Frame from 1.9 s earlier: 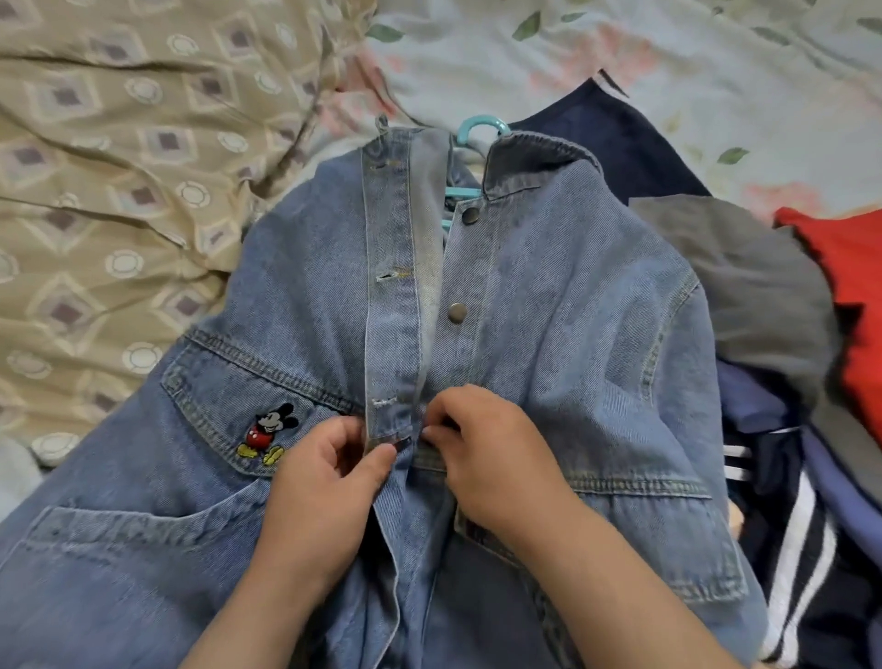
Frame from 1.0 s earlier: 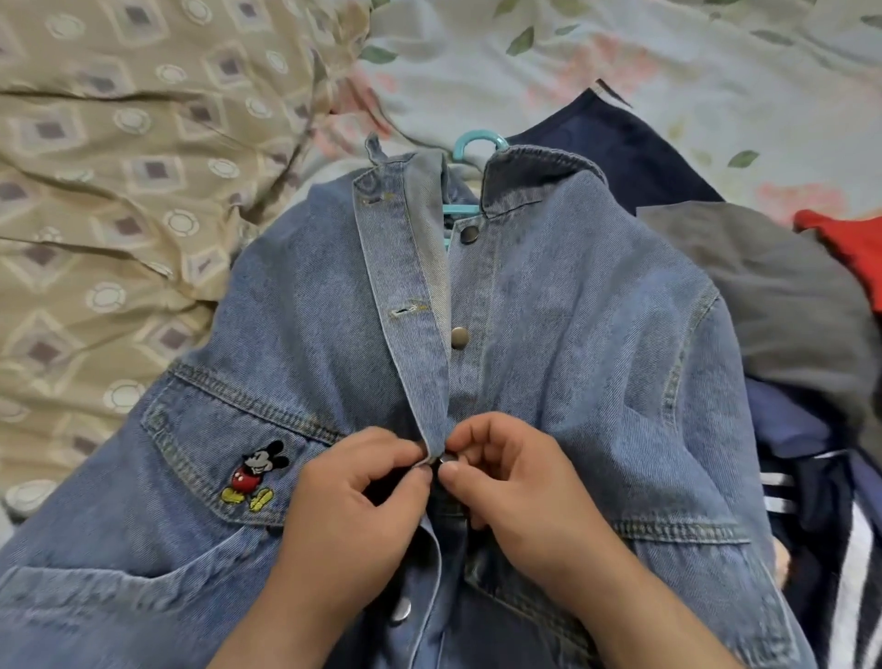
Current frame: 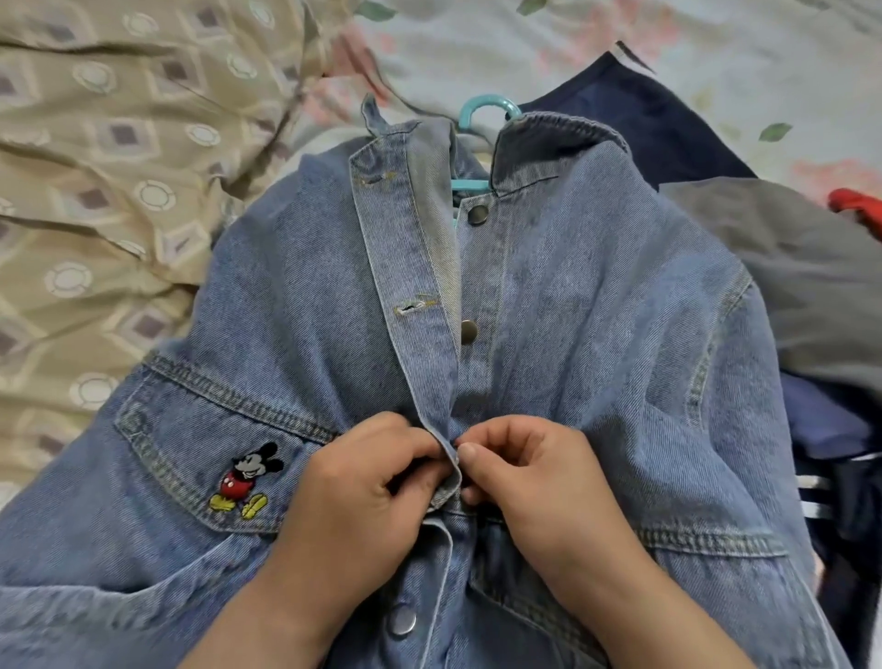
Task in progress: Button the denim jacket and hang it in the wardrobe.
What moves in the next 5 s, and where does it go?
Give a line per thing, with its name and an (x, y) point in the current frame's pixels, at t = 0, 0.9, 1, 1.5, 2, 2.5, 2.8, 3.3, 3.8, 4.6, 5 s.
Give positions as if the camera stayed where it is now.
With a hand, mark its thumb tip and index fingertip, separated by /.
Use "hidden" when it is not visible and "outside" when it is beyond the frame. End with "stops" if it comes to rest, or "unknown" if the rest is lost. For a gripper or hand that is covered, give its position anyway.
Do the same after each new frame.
blue denim jacket: (455, 421) (458, 412) (460, 413) (466, 402) (443, 391) (462, 378) (491, 381) (464, 371) (462, 368) (480, 377) (484, 388)
left hand: (446, 461)/(454, 455) (465, 482)/(453, 451) (455, 483)/(448, 431) (445, 391)/(425, 358) (390, 314)/(383, 321) (422, 341)/(428, 352) (473, 332)/(487, 324) (430, 332)/(452, 324) (440, 334)/(468, 329) (473, 336)/(481, 326) (476, 351)/(480, 352)
right hand: (452, 450)/(450, 461) (460, 463)/(459, 432) (455, 464)/(455, 436) (517, 376)/(501, 376) (462, 359)/(449, 328) (472, 325)/(474, 331) (479, 327)/(489, 320) (452, 346)/(457, 317) (464, 338)/(472, 325) (467, 339)/(467, 330) (461, 317)/(469, 336)

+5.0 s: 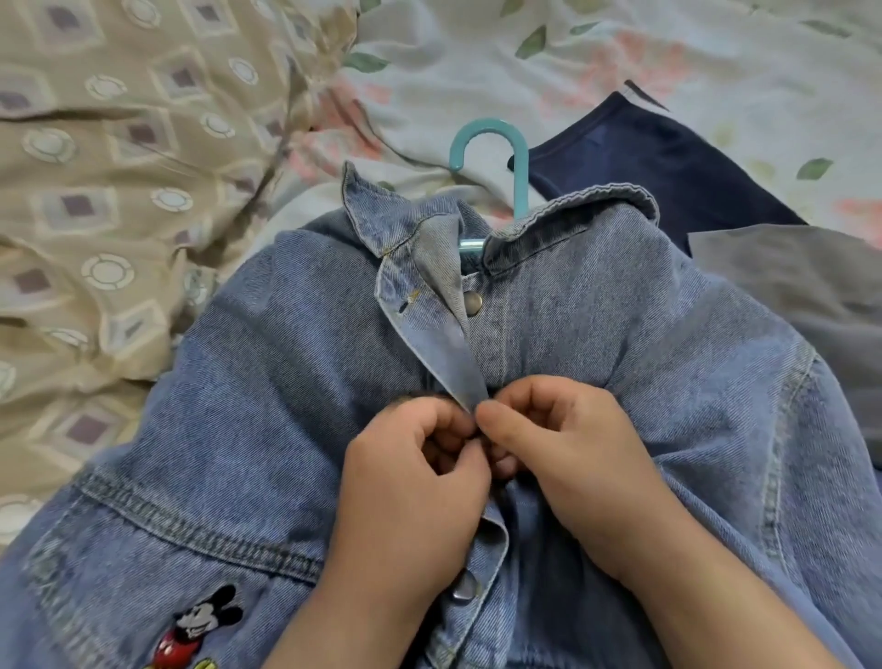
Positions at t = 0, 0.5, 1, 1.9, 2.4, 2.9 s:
blue denim jacket: (496, 497) (500, 498) (499, 498) (472, 414) (476, 373) (482, 367)
left hand: (485, 441)/(489, 449) (488, 442)/(479, 434) (479, 450)/(477, 424) (407, 270)/(408, 267) (453, 281)/(466, 272) (484, 307)/(472, 307)
right hand: (464, 405)/(476, 430) (487, 419)/(487, 412) (470, 415)/(481, 419) (491, 294)/(463, 282) (492, 276)/(480, 261) (477, 331)/(468, 283)

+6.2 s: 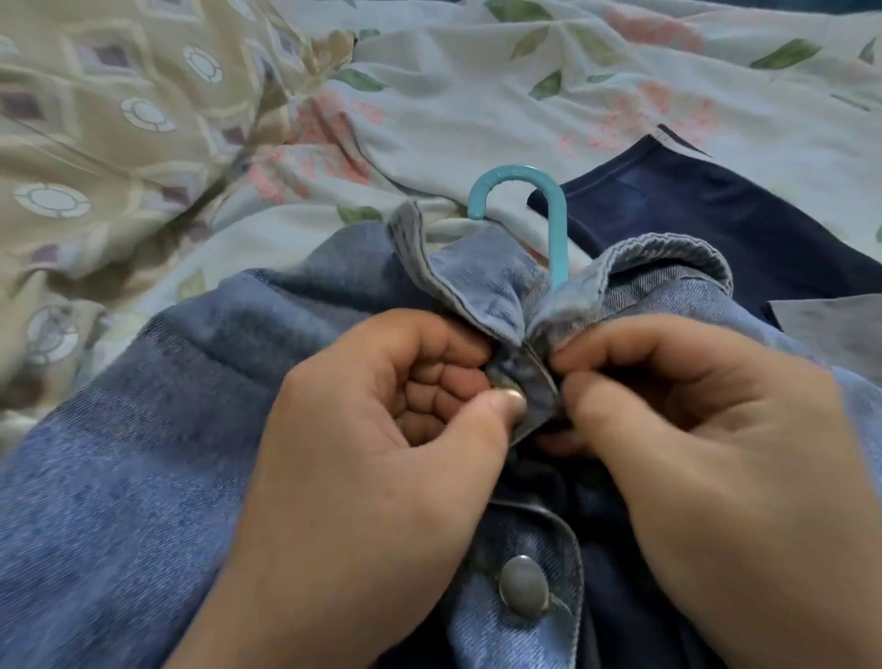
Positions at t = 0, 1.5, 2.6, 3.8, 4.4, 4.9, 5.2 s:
blue denim jacket: (517, 503) (505, 612) outside outside hidden hidden hidden
teal plastic hanger: (557, 262) (547, 326) (548, 328) (567, 334) hidden hidden hidden
left hand: (538, 410)/(515, 362) (418, 352)/(349, 334) (416, 361)/(364, 347) (415, 365)/(346, 361) unknown
right hand: (601, 387)/(562, 376) (604, 370)/(665, 338) (605, 370)/(659, 340) (627, 387)/(709, 321) unknown

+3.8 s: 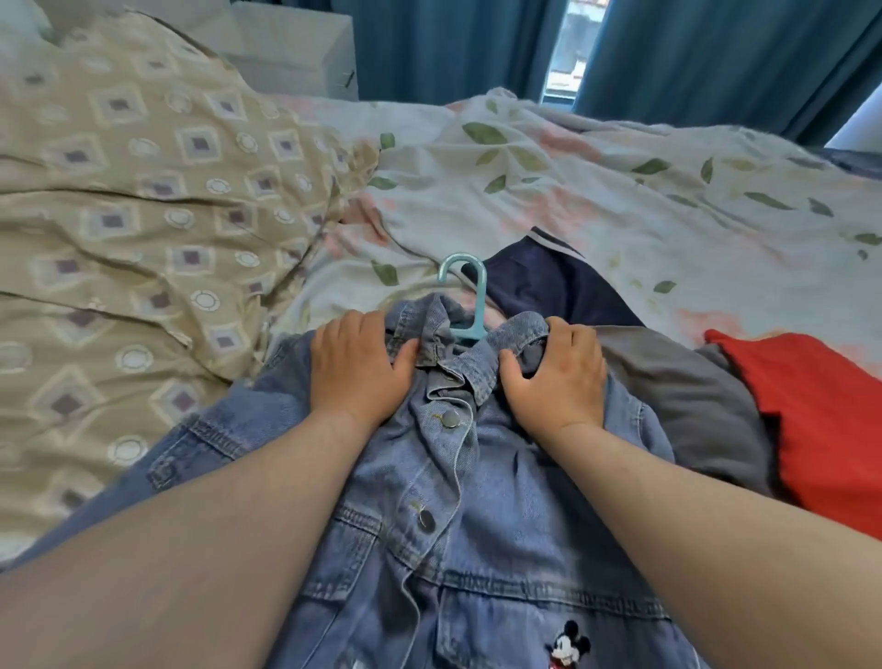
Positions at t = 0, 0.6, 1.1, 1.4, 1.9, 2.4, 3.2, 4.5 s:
blue denim jacket: (448, 510) outside hidden hidden hidden hidden hidden hidden
teal plastic hanger: (477, 328) (524, 376) hidden hidden hidden hidden hidden hidden
left hand: (410, 340)/(379, 338) (335, 370)/(305, 383) unknown
right hand: (506, 354)/(547, 327) (594, 409)/(628, 326) unknown

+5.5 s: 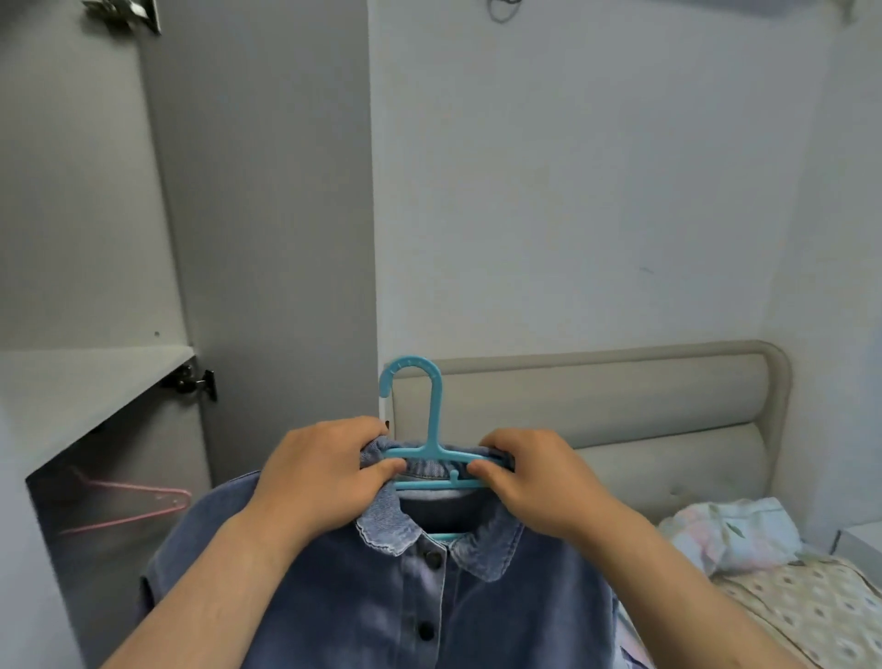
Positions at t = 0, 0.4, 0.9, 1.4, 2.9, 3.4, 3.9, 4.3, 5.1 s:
blue denim jacket: (420, 593) (358, 587) (313, 625) (254, 662) (89, 657) (109, 628) (95, 602) (92, 597) (19, 566)
teal plastic hanger: (431, 450) (314, 446) (272, 470) (212, 496) (168, 560) (159, 536) (162, 523) (157, 519) (63, 475)
left hand: (400, 459)/(380, 446) (296, 467)/(268, 464) (250, 490)/(224, 498) (185, 515)/(170, 525) (134, 575)/(141, 580) (132, 550)/(134, 551) (46, 500)/(15, 485) outside outside
right hand: (468, 459)/(482, 464) (359, 449)/(381, 455) (307, 475)/(324, 481) (239, 494)/(248, 491) (236, 549)/(239, 546) (223, 530)/(220, 519) (208, 510)/(210, 505) (201, 505)/(201, 494) (126, 466)/(132, 464)

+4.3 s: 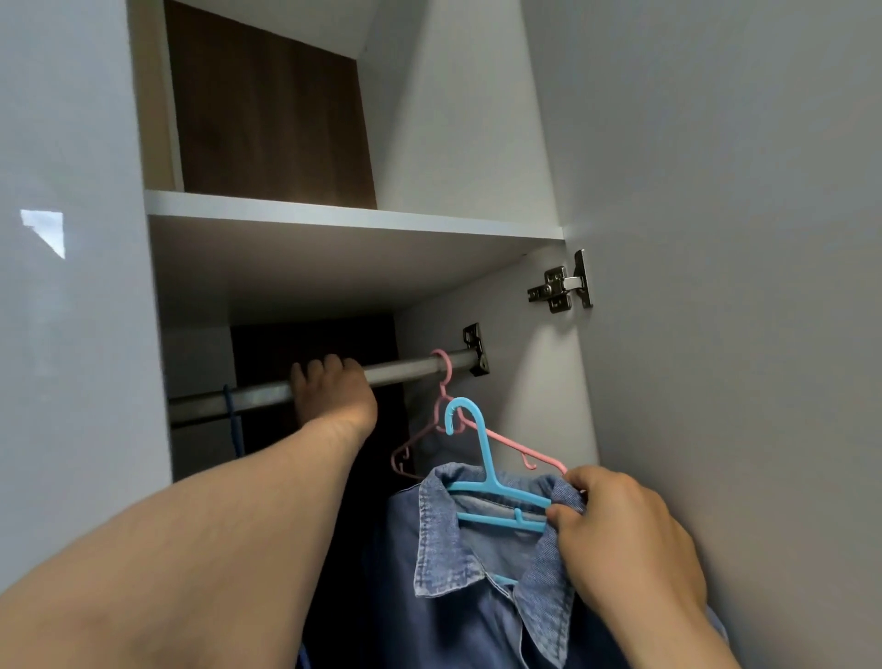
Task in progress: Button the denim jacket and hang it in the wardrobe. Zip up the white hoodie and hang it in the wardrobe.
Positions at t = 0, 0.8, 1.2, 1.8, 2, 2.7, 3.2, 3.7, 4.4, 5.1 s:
blue denim jacket: (489, 600) (448, 521) (450, 532) (448, 560) (442, 556) (459, 583) (480, 615) stops
teal plastic hanger: (492, 486) (426, 389) (419, 400) (408, 420) (417, 418) (431, 413) stops
left hand: (351, 381)/(349, 367) (351, 375)/(352, 372) (345, 378)/(352, 373) (346, 379)/(349, 375) (347, 379)/(350, 376) (364, 390)/(349, 364) (427, 488)/(411, 451) outside outside outside/(501, 640)
right hand: (551, 490)/(558, 473) (474, 393)/(483, 395) (465, 402)/(465, 413) (455, 453)/(483, 480) (474, 443)/(490, 471) (500, 465)/(514, 439) (506, 560)/(516, 474) outside/(556, 656) outside unknown

